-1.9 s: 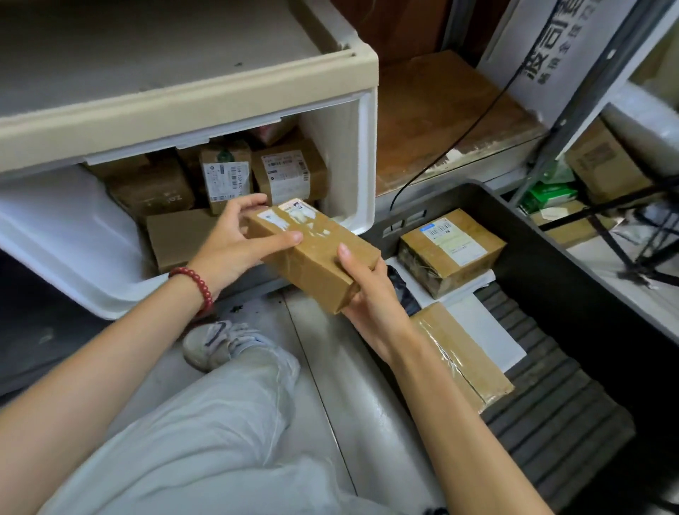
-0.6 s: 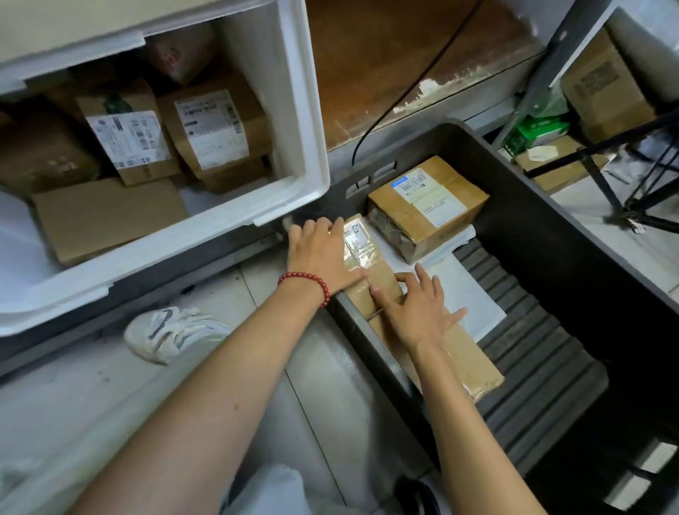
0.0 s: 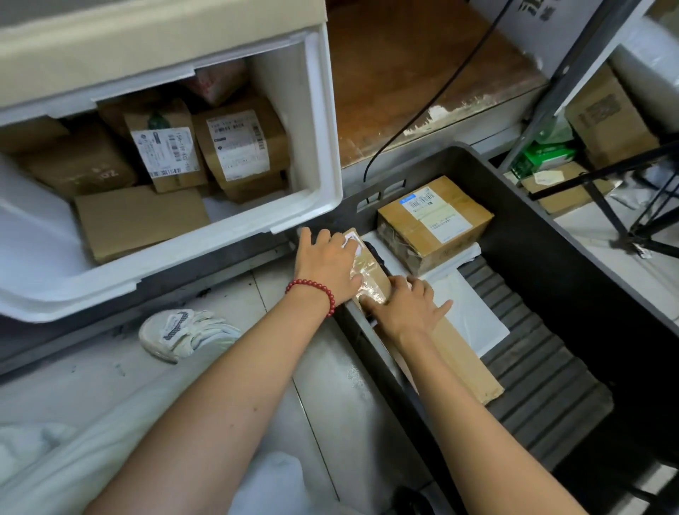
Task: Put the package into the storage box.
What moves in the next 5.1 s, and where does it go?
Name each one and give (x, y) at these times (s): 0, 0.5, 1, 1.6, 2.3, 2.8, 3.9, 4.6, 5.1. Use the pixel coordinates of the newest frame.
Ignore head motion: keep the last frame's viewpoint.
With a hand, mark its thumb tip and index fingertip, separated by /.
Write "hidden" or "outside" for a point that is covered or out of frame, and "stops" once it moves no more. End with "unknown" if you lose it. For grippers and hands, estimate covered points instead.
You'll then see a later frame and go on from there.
small cardboard box with green logo: (165, 147) (165, 147) (165, 147) (162, 160) (199, 245) (173, 242) (263, 248) (436, 235) (413, 243)
left hand: (363, 266)/(352, 236) (237, 189)/(207, 148) (177, 172)/(137, 144) (175, 166)/(118, 136) (169, 265)/(151, 232) (123, 229)/(114, 221) (231, 244)/(229, 223) (427, 219)/(414, 191) (406, 235)/(389, 207)
right hand: (364, 291)/(391, 275) (279, 214)/(305, 177) (185, 175)/(199, 128) (170, 167)/(182, 120) (235, 244)/(253, 220) (214, 285)/(227, 218) (287, 248)/(309, 220) (449, 259)/(467, 254) (429, 269)/(448, 263)

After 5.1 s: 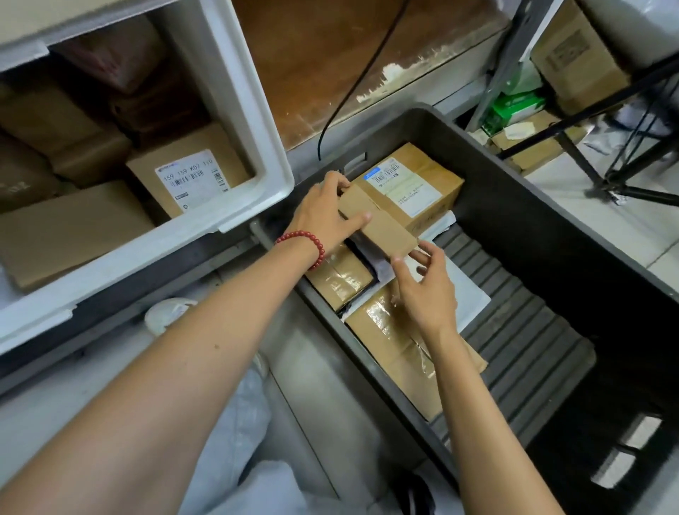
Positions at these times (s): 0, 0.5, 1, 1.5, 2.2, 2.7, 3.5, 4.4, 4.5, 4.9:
small cardboard box with green logo: (378, 223) (357, 223) (356, 238) stops
small cardboard box with white barcode label: (191, 175) (191, 175) (191, 175) (191, 175) (183, 170) (94, 213) (182, 258) (152, 258) (149, 251) (186, 236)
left hand: (370, 216)/(348, 185) (363, 244)/(350, 217) (322, 225)/(317, 187) (72, 235)/(23, 176) (172, 192)/(126, 163) (58, 243)/outside (133, 258)/(104, 250) (82, 260)/(65, 235) (75, 256)/(67, 248) (170, 294)/(81, 231)
right hand: (398, 251)/(419, 239) (358, 263)/(379, 240) (373, 238)/(396, 196) (171, 225)/(167, 147) (183, 172)/(213, 143) (119, 213)/(133, 160) (205, 248)/(218, 215) (194, 249)/(207, 221) (197, 249)/(209, 212) (225, 228)/(222, 199)

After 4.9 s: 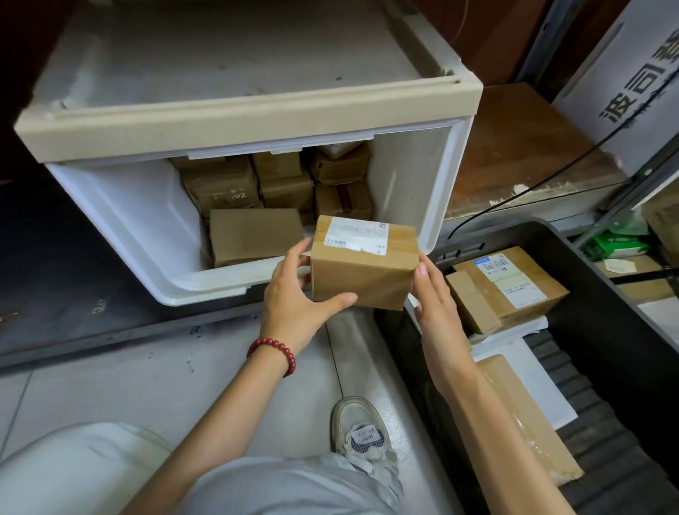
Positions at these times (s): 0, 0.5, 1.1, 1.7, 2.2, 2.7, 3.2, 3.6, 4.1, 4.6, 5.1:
small cardboard box with white barcode label: (364, 261) (420, 276) (488, 303) (439, 292) (452, 289) stops
plain cardboard box with hand-marked label: (256, 235) (256, 235) (256, 235) (256, 235) (256, 235) (256, 235) (255, 224) (297, 215) (353, 254) (311, 247) (329, 250)
left hand: (360, 296)/(314, 236) (417, 262)/(388, 216) (485, 295)/(482, 246) (425, 308)/(419, 265) (288, 275)/(257, 240) (245, 252)/(209, 222) (245, 235)/(198, 221) (277, 247)/(228, 211) (343, 287)/(312, 213) (274, 252)/(229, 239) (275, 266)/(242, 233)
right hand: (420, 263)/(412, 244) (465, 284)/(459, 269) (520, 319)/(532, 312) (463, 326)/(486, 305) (403, 279)/(423, 257) (279, 244)/(307, 230) (266, 221)/(287, 219) (318, 219)/(342, 204) (381, 286)/(374, 292) (353, 296)/(376, 276) (393, 261)/(374, 244)

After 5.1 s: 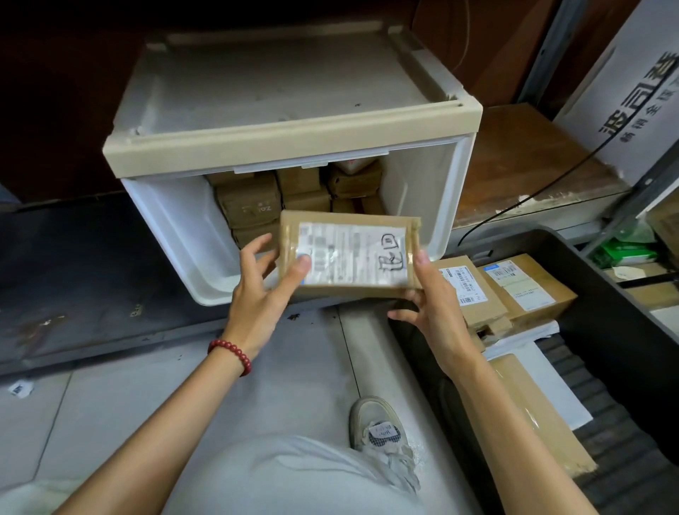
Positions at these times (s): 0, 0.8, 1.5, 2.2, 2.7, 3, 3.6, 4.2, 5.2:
plain cardboard box with hand-marked label: (349, 253) (490, 257) (552, 283) (521, 259) stops
creased cardboard box with white lettering: (248, 200) (248, 200) (248, 200) (248, 200) (248, 200) (248, 200) (248, 200) (256, 199) (273, 260)
left hand: (308, 260)/(276, 235) (479, 221)/(459, 200) (557, 275)/(555, 244) (492, 270)/(493, 240) (385, 262)/(372, 234) (317, 243)/(300, 213) (265, 241)/(240, 205) (258, 206)/(236, 179) (311, 275)/(249, 238)
right hand: (408, 255)/(391, 244) (577, 267)/(578, 265) (562, 296)/(575, 314) (522, 277)/(535, 275) (423, 278)/(435, 249) (366, 262)/(377, 229) (295, 240)/(305, 209) (265, 224)/(280, 188) (307, 310)/(302, 254)

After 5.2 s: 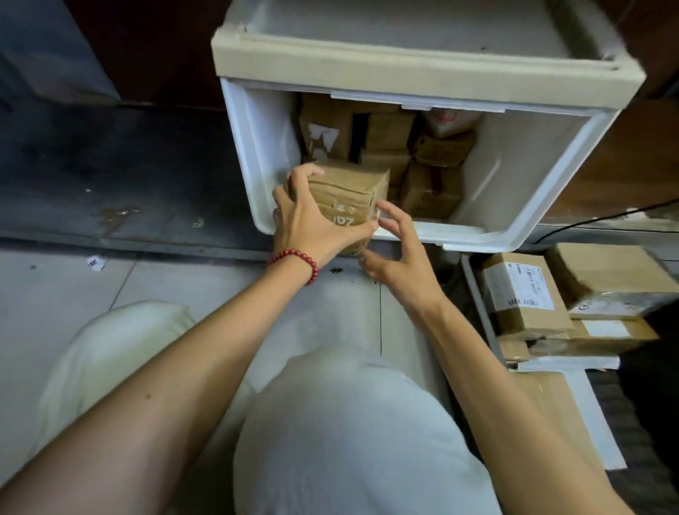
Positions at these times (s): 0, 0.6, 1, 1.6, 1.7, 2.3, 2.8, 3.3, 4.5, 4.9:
creased cardboard box with white lettering: (339, 204) (398, 259) (399, 259) (389, 237) (388, 238) (404, 267) (460, 286) (636, 401) (605, 409) (605, 409)
left hand: (378, 226)/(326, 173) (399, 309)/(365, 213) (398, 253)/(360, 221) (394, 270)/(336, 209) (385, 260)/(338, 207) (391, 226)/(367, 226) (446, 276)/(421, 239) (649, 369)/(632, 308) (444, 269)/(446, 221) (327, 224)/(308, 191)
right hand: (363, 261)/(373, 203) (429, 304)/(459, 255) (445, 297)/(464, 247) (458, 265)/(478, 263) (457, 264)/(463, 276) (473, 281)/(481, 252) (523, 284)/(508, 279) outside (532, 283)/(566, 270) (388, 234)/(410, 208)

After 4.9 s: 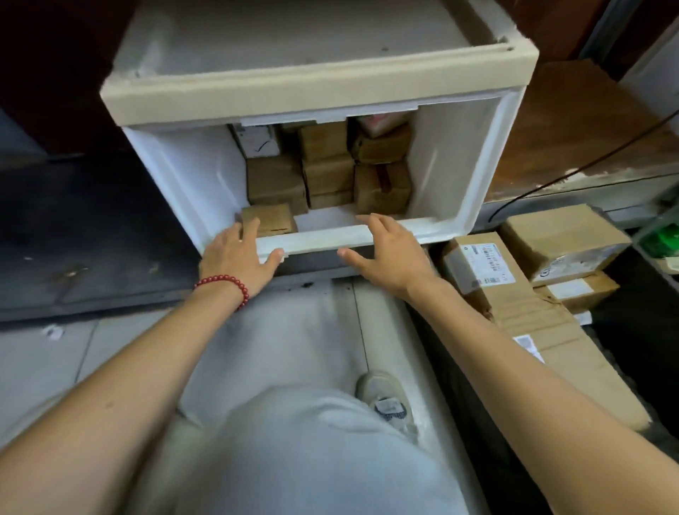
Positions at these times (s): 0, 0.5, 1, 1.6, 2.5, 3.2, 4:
slim cardboard box with torn label: (268, 220) (268, 220) (307, 192) (367, 262) (374, 253) (505, 256) outside
left hand: (279, 247)/(254, 216) (296, 224)/(253, 195) (310, 203)/(286, 163) (343, 227)/(323, 217) (333, 229)/(326, 219) (472, 246)/(458, 211) outside
right hand: (340, 246)/(358, 215) (296, 225)/(299, 207) (340, 240)/(370, 193) (403, 300)/(419, 271) (417, 286)/(423, 286) (562, 261)/(565, 255) outside

